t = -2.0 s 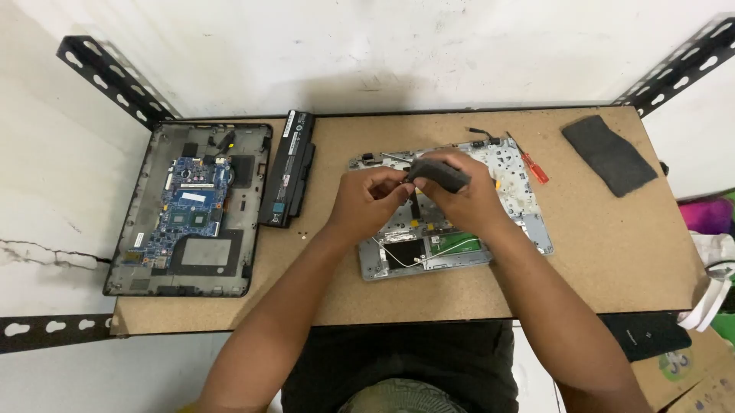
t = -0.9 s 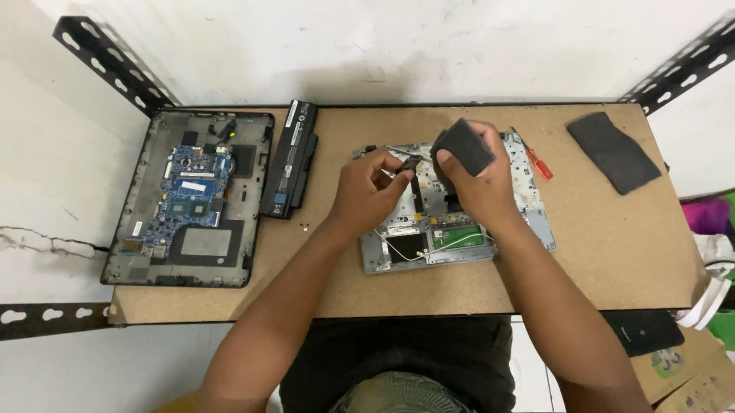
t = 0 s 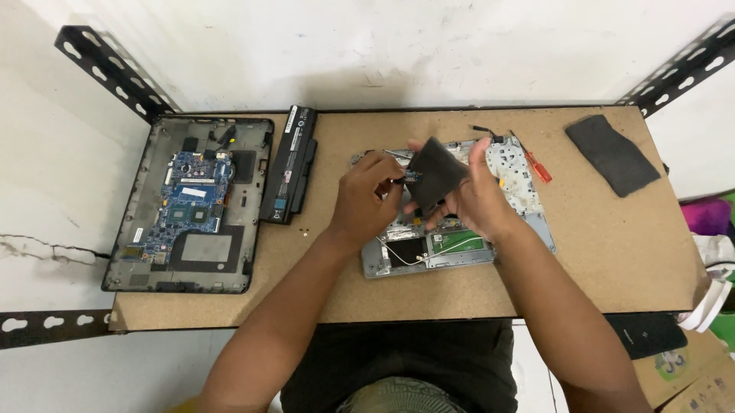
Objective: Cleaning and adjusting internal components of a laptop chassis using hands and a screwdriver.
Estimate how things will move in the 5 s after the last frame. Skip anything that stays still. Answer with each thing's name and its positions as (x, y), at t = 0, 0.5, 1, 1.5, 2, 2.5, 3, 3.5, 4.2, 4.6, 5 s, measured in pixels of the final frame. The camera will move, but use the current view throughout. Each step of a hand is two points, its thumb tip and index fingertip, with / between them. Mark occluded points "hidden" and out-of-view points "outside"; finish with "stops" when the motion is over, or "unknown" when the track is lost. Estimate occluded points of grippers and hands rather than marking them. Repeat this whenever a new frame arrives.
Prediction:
dark gray cleaning cloth: (435, 174) (431, 180) (435, 179) (438, 166) (430, 163) (437, 174) (443, 174) (456, 163) (439, 174) (445, 163) (440, 176)
small blue circuit board: (409, 178) (406, 179) (409, 166) (397, 158) (411, 189) (419, 198) (419, 187) stops
left hand: (399, 180)/(401, 179) (408, 187)/(412, 170) (410, 176)/(400, 171) (394, 165)/(379, 164) (411, 182)/(411, 164) (419, 194)/(412, 179) (421, 202)/(417, 190) (417, 200)/(412, 190) (415, 196)/(411, 189) (410, 194)/(408, 186) (412, 194)/(412, 183)
right hand: (494, 141)/(406, 146) (427, 181)/(416, 151) (430, 171)/(417, 151) (442, 154)/(431, 131) (431, 162)/(429, 133) (422, 181)/(421, 154) (427, 172)/(425, 154) (450, 154)/(449, 136) (429, 174)/(424, 155) (441, 160)/(435, 141) (421, 185)/(420, 159)

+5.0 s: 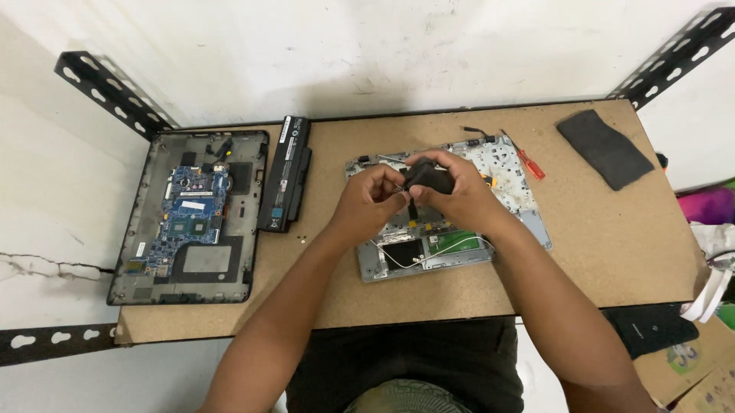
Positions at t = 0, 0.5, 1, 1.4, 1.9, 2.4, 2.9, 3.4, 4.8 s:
left hand: (405, 196)/(405, 186) (407, 197)/(404, 187) (406, 192)/(405, 183) (401, 186)/(399, 175) (402, 183)/(399, 173) (399, 182)/(398, 172) (398, 183)/(399, 173) (406, 196)/(407, 187) (397, 185)/(398, 179)
right hand: (413, 187)/(411, 162) (420, 185)/(410, 167) (423, 169)/(416, 150) (436, 154)/(417, 143) (425, 170)/(414, 155) (430, 163)/(419, 149) (422, 164)/(420, 146) (427, 157)/(424, 142) (412, 182)/(407, 155)

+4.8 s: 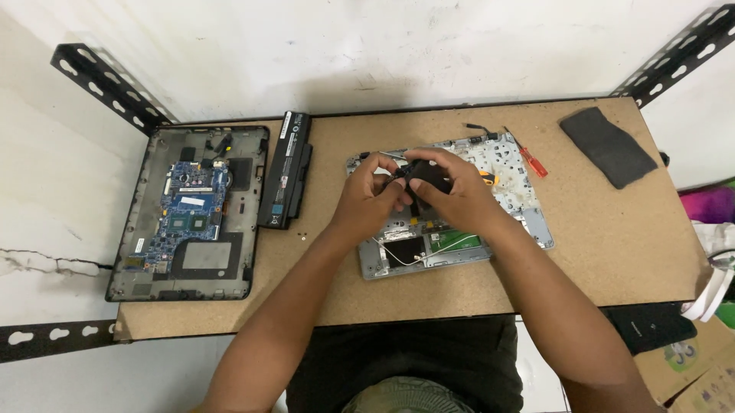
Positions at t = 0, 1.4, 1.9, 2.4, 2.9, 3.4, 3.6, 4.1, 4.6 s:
right hand: (415, 180)/(410, 152) (430, 180)/(417, 151) (431, 168)/(425, 143) (428, 164)/(427, 133) (415, 176)/(419, 141) (422, 180)/(413, 153) (424, 178)/(412, 154) (434, 169)/(421, 150) (421, 168)/(425, 133)

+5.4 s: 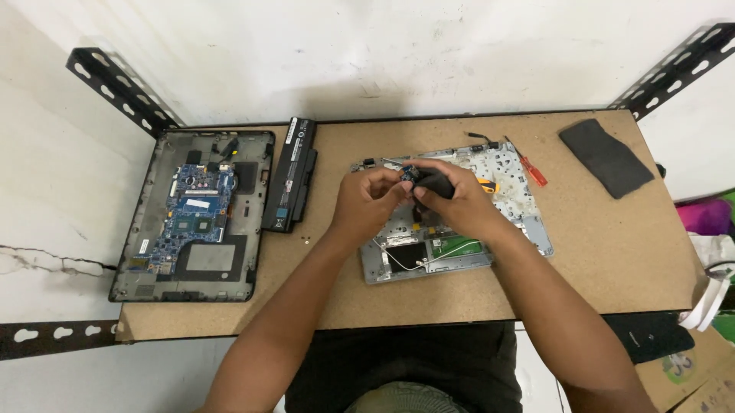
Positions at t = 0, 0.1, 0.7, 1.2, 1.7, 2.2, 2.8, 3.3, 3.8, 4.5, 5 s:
dark gray cleaning cloth: (434, 184) (435, 184) (442, 170) (430, 187) (427, 195) (430, 196) (433, 196) (433, 199) (436, 199) (433, 198) (443, 181)
small blue circuit board: (408, 173) (407, 173) (399, 171) (412, 188) (413, 181) (414, 183) (410, 186) (411, 184) (420, 185) (412, 181) (414, 182)
left hand: (412, 182)/(410, 185) (410, 183)/(406, 187) (398, 180)/(390, 175) (407, 192)/(414, 178) (400, 184)/(409, 175) (401, 183)/(411, 174) (411, 191)/(408, 188) (408, 189)/(409, 187) (410, 185)/(408, 182) (408, 192)/(400, 194) (411, 190)/(401, 191)
right hand: (416, 192)/(409, 163) (413, 194)/(407, 168) (427, 171)/(424, 148) (427, 175)/(411, 154) (426, 164)/(407, 160) (424, 172)/(414, 169) (424, 180)/(429, 174) (425, 181)/(429, 177) (434, 169)/(429, 169) (432, 168)/(427, 167) (448, 150)/(450, 149)

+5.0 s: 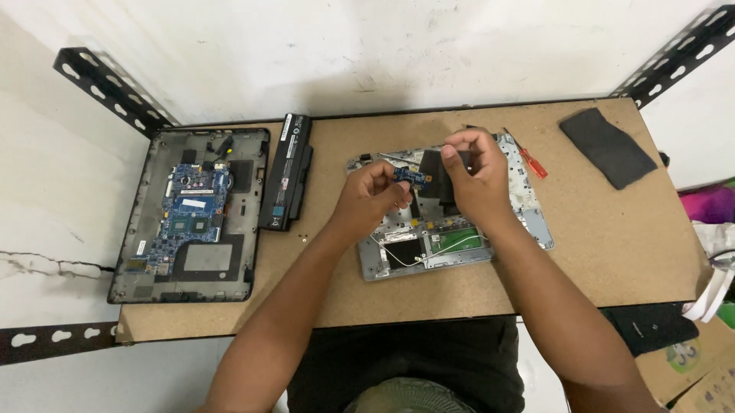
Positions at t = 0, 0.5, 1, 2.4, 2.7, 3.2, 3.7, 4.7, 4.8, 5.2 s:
dark gray cleaning cloth: (440, 176) (432, 187) (430, 189) (430, 172) (420, 174) (424, 165) (423, 162) (429, 178) stops
left hand: (408, 185)/(398, 187) (406, 181)/(401, 185) (402, 178)/(398, 178) (410, 189)/(404, 179) (408, 183)/(406, 172) stops
right hand: (445, 144)/(447, 142) (435, 157)/(436, 148) (429, 165)/(429, 152) (435, 156)/(438, 157) (419, 185)/(424, 153) (426, 177)/(421, 163) (432, 157)/(441, 137) (423, 199)/(418, 147) (420, 197)/(411, 152) (425, 190)/(414, 160)

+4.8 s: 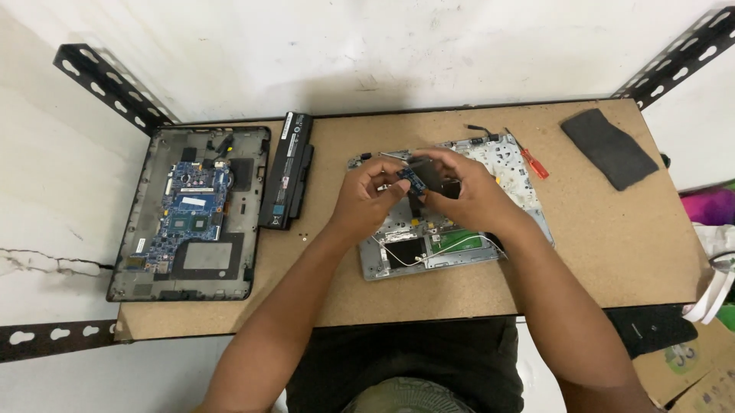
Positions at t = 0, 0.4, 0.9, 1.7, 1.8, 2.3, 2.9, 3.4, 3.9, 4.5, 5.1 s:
left hand: (405, 181)/(403, 175) (407, 176)/(402, 172) (400, 173)/(399, 172) (403, 184)/(395, 177) (403, 184)/(395, 176) (403, 182)/(398, 174) (408, 190)/(407, 181) (405, 192)/(405, 175) (408, 192)/(409, 176) (410, 192)/(406, 165) (416, 189)/(410, 162)
right hand: (420, 196)/(412, 152) (426, 189)/(415, 159) (433, 181)/(426, 168) (419, 191)/(416, 163) (419, 191)/(420, 166) (430, 173)/(433, 158) (424, 174)/(422, 170) (415, 185)/(414, 172) (427, 176)/(425, 166) (429, 172)/(430, 164) (434, 169)/(436, 162)

